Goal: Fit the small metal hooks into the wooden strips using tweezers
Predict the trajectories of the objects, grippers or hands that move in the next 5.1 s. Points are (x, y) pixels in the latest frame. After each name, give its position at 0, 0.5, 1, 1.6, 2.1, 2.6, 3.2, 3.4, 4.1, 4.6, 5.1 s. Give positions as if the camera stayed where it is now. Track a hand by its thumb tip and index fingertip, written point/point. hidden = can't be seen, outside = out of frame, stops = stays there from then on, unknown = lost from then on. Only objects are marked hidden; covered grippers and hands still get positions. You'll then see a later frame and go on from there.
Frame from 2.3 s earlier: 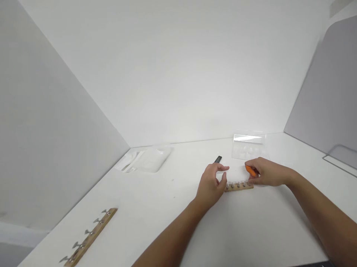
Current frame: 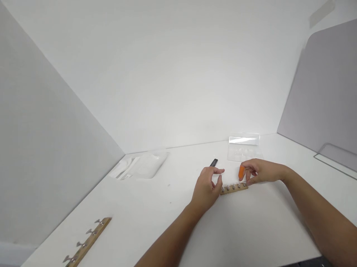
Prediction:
left hand: (219, 176)/(222, 174) (219, 176)/(222, 174) (224, 181)/(225, 178) (227, 192)/(229, 189) (227, 192)/(229, 189) (225, 190)/(228, 187) (225, 190)/(229, 189) (225, 190)/(229, 189) (225, 190)/(229, 189) (225, 191)/(227, 179) (225, 190)/(226, 179)
right hand: (246, 185)/(243, 179) (246, 186)/(248, 180) (246, 186)/(245, 185) (245, 187)/(247, 185) (247, 188)/(248, 184) (247, 189)/(248, 184) (242, 188)/(240, 183) (242, 187)/(241, 183) (233, 174)/(235, 183) (231, 169)/(231, 181) (231, 171)/(231, 181)

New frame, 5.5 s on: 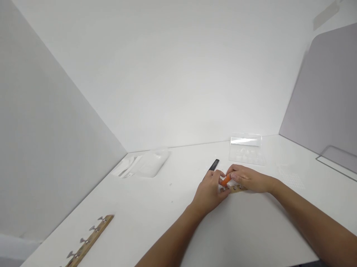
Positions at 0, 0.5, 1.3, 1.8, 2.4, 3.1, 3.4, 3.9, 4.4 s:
left hand: (227, 191)/(225, 180) (231, 190)/(225, 180) (222, 175)/(217, 172) stops
right hand: (230, 175)/(228, 184) (234, 174)/(238, 172) (240, 162)/(244, 164) (244, 155)/(249, 158) (248, 150)/(253, 150) (257, 143)/(257, 147) (263, 141)/(263, 144) (263, 147)/(264, 150) (263, 145)/(263, 149)

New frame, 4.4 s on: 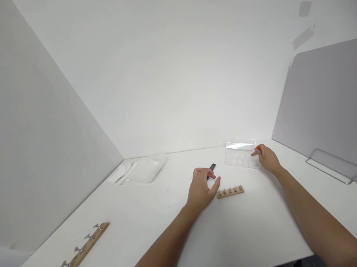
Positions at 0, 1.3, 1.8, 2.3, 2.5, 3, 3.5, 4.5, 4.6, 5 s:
left hand: (217, 178)/(214, 177) (215, 178)/(214, 177) (215, 178)/(215, 177) (215, 176)/(217, 179) (215, 174)/(219, 178) (212, 173)/(219, 177) (213, 173)/(218, 178) (214, 175)/(217, 177) stops
right hand: (257, 149)/(257, 152) (258, 152)/(256, 152) (257, 150)/(253, 151) (254, 150)/(249, 154) (254, 147)/(247, 152) (248, 152)/(241, 156) (247, 152)/(240, 154) (251, 149)/(245, 156) (256, 147)/(249, 152) (261, 147)/(256, 150)

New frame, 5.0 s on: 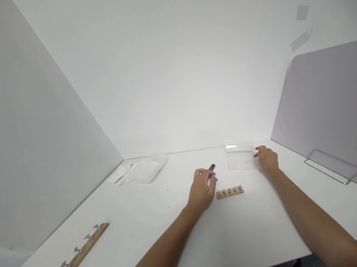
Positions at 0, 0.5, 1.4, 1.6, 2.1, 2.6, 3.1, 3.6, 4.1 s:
right hand: (261, 148)/(256, 151) (256, 148)/(250, 154) (246, 152)/(241, 156) (244, 154)/(238, 158) (239, 156)/(233, 158) (239, 157)/(235, 163) (239, 159)/(236, 160) (236, 204)/(222, 176) (236, 195)/(225, 177)

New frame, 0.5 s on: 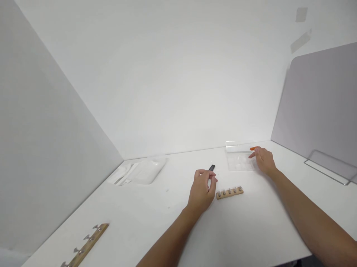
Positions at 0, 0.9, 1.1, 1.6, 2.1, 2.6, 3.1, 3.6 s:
right hand: (256, 148)/(250, 154) (246, 153)/(241, 157) (244, 154)/(238, 158) (239, 156)/(233, 159) (239, 158)/(235, 164) (239, 159)/(236, 161) (236, 205)/(222, 177) (236, 196)/(225, 178)

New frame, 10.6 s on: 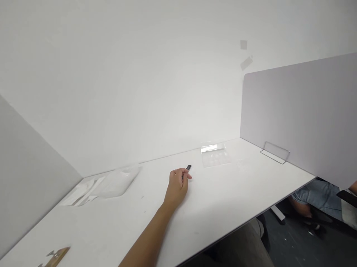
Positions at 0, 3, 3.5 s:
left hand: (185, 174)/(189, 175) (195, 184)/(198, 179) (195, 184)/(198, 180)

